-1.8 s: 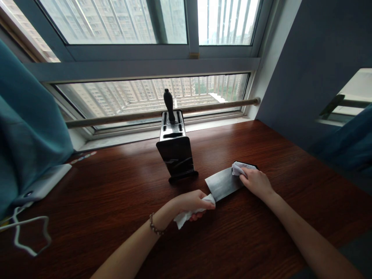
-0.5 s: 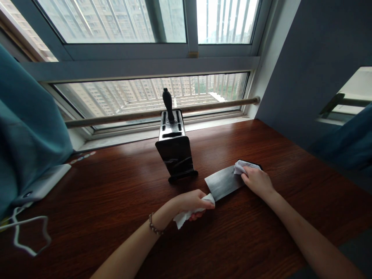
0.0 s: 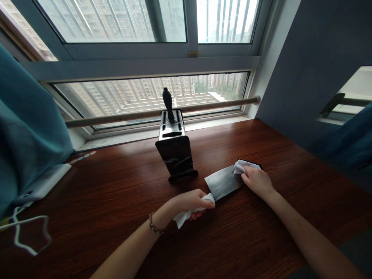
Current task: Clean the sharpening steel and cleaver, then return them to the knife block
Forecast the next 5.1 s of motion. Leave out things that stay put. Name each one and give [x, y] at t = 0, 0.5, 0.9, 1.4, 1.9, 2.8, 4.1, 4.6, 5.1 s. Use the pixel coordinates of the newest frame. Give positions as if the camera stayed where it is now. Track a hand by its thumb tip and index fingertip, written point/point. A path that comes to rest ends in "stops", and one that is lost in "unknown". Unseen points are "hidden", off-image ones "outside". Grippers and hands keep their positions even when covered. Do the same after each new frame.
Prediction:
black and white cleaning cloth: [245, 167] [243, 168] [235, 172] [241, 168] [247, 166] [250, 162] [262, 162] [265, 162] [247, 168]
right hand: [244, 172]/[245, 174] [243, 176]/[243, 177] [238, 182]/[232, 178] [243, 174]/[242, 176] [246, 171]/[246, 173] [253, 165]/[253, 170] [270, 152]/[259, 148] [271, 150]/[256, 148] [252, 166]/[255, 163]

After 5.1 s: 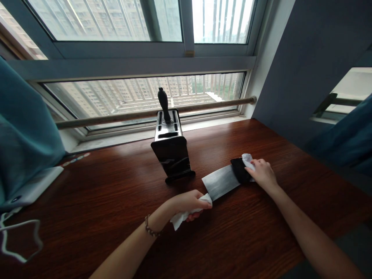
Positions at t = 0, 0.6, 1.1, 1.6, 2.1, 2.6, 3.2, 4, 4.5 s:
black and white cleaning cloth: [244, 168] [257, 159] [253, 163] [252, 166] [274, 153] [240, 180] [243, 176] [226, 180] [229, 178]
steel cleaver: [220, 183] [221, 183] [221, 184] [221, 183] [222, 183] [216, 186] [214, 185] [208, 190] [208, 189]
right hand: [249, 165]/[252, 163] [275, 151]/[263, 149] [262, 156]/[263, 152] [266, 161]/[268, 161] [289, 147]/[283, 144] [239, 173]/[235, 171] [227, 181]/[221, 173] [218, 200]/[206, 188] [216, 192]/[209, 177]

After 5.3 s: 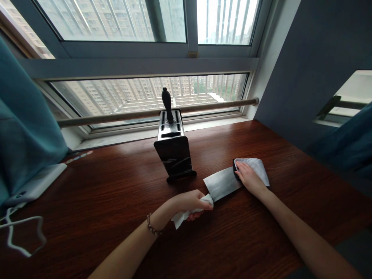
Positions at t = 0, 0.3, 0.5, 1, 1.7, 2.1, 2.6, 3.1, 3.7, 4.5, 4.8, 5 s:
black and white cleaning cloth: [252, 171] [256, 170] [260, 170] [254, 175] [257, 174] [260, 173] [255, 175] [255, 174] [259, 173] [247, 179] [258, 174] [256, 175]
right hand: [236, 172]/[236, 163] [241, 169]/[241, 161] [245, 168]/[244, 161] [239, 171]/[238, 169] [243, 169]/[243, 169] [246, 168]/[245, 168] [238, 173]/[236, 171] [240, 171]/[238, 169] [245, 169]/[242, 167] [237, 176]/[234, 177] [247, 170]/[244, 170] [244, 171]/[241, 171]

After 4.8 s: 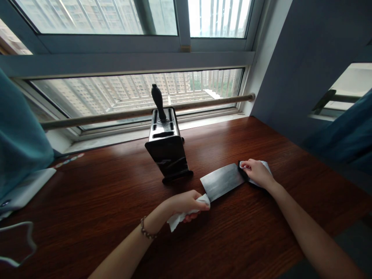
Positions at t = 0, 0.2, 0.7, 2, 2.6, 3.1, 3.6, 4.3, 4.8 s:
right hand: [244, 167]/[241, 168] [241, 169]/[238, 169] [241, 169]/[238, 169] [234, 176]/[232, 177] [234, 176]/[232, 177] [234, 175]/[232, 177] [234, 175]/[232, 175] [240, 169]/[237, 169] [241, 168]/[239, 168]

